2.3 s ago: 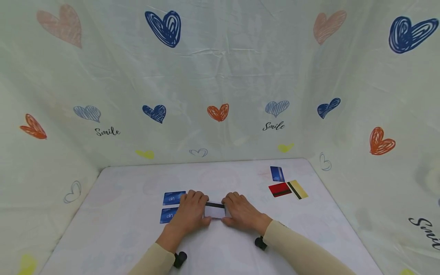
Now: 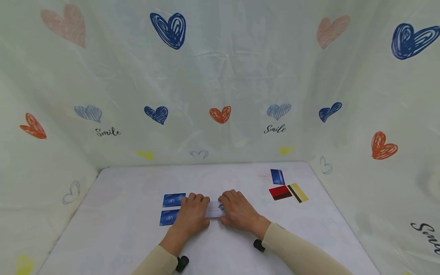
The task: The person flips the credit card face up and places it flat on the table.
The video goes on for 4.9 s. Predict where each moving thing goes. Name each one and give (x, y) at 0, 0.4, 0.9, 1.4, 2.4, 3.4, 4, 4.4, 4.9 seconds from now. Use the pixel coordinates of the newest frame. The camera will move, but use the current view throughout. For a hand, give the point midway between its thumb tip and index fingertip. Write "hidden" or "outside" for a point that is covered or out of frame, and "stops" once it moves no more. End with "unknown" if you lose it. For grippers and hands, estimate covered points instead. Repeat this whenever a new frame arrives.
white credit card: (215, 209) (216, 207) (215, 207) (215, 206) (205, 199) (202, 197) stops
left hand: (206, 211) (205, 210) (204, 209) (203, 208) (206, 220) unknown
right hand: (218, 210) (219, 208) (218, 207) (218, 207) (212, 213) (207, 210) (208, 210) (212, 210) (240, 206)

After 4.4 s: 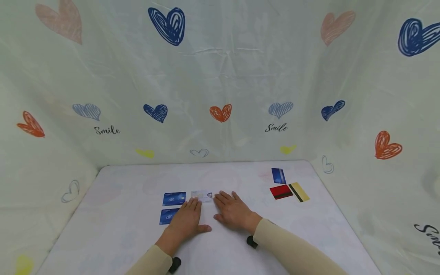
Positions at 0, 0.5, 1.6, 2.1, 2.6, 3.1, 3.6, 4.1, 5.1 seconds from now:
red credit card: (280, 192) (280, 192) (274, 195) (263, 198) (244, 205) (221, 216) (217, 220) stops
left hand: (203, 218) (203, 219) (203, 218) (203, 218) (212, 225) (223, 240) (216, 239) (209, 226) (208, 225)
right hand: (212, 210) (241, 206) (278, 206) (267, 211) (249, 219) (225, 233) (225, 226) (221, 223) (221, 222)

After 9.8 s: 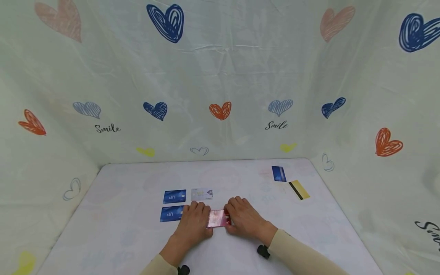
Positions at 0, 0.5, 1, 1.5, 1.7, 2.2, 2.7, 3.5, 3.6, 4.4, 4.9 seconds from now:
red credit card: (218, 218) (218, 218) (217, 217) (209, 215) (204, 212) stops
blue credit card: (279, 173) (279, 173) (279, 173) (279, 173) (279, 173) (279, 173) (279, 173) (279, 173) (279, 173) (277, 175) (263, 181)
left hand: (208, 223) (208, 222) (216, 239) (209, 235) (204, 234) stops
right hand: (223, 220) (223, 219) (226, 229) (217, 231) (212, 228) unknown

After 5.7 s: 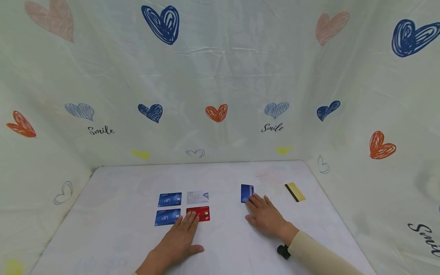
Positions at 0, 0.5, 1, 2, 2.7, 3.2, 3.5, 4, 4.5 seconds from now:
blue credit card: (247, 193) (232, 205) (228, 215) (222, 230) (222, 231) (222, 232) (221, 229) (221, 226) (221, 226)
left hand: (200, 237) (226, 241) (232, 246) (213, 241) (212, 238) (213, 236) (213, 233) (214, 228) (214, 227)
right hand: (245, 211) (229, 226) (229, 220) (225, 232) (225, 232) (225, 233) (225, 232) (224, 229) (223, 228)

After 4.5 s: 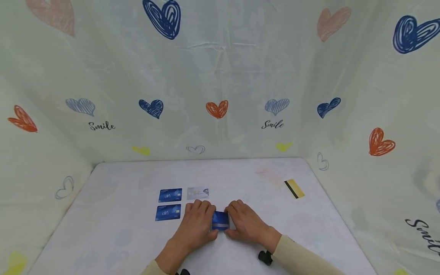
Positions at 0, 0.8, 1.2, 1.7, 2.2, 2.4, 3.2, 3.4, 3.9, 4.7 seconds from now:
blue credit card: (221, 221) (221, 220) (220, 220) (219, 219) (216, 220) (216, 222) (224, 222) (227, 219) (231, 213) (233, 208)
left hand: (214, 223) (217, 222) (218, 222) (219, 223) (215, 225) (213, 227) (218, 225) (220, 223) (221, 217) (223, 212)
right hand: (223, 224) (222, 223) (219, 224) (218, 224) (219, 223) (220, 222) (226, 223) (229, 220) (235, 215) (236, 210)

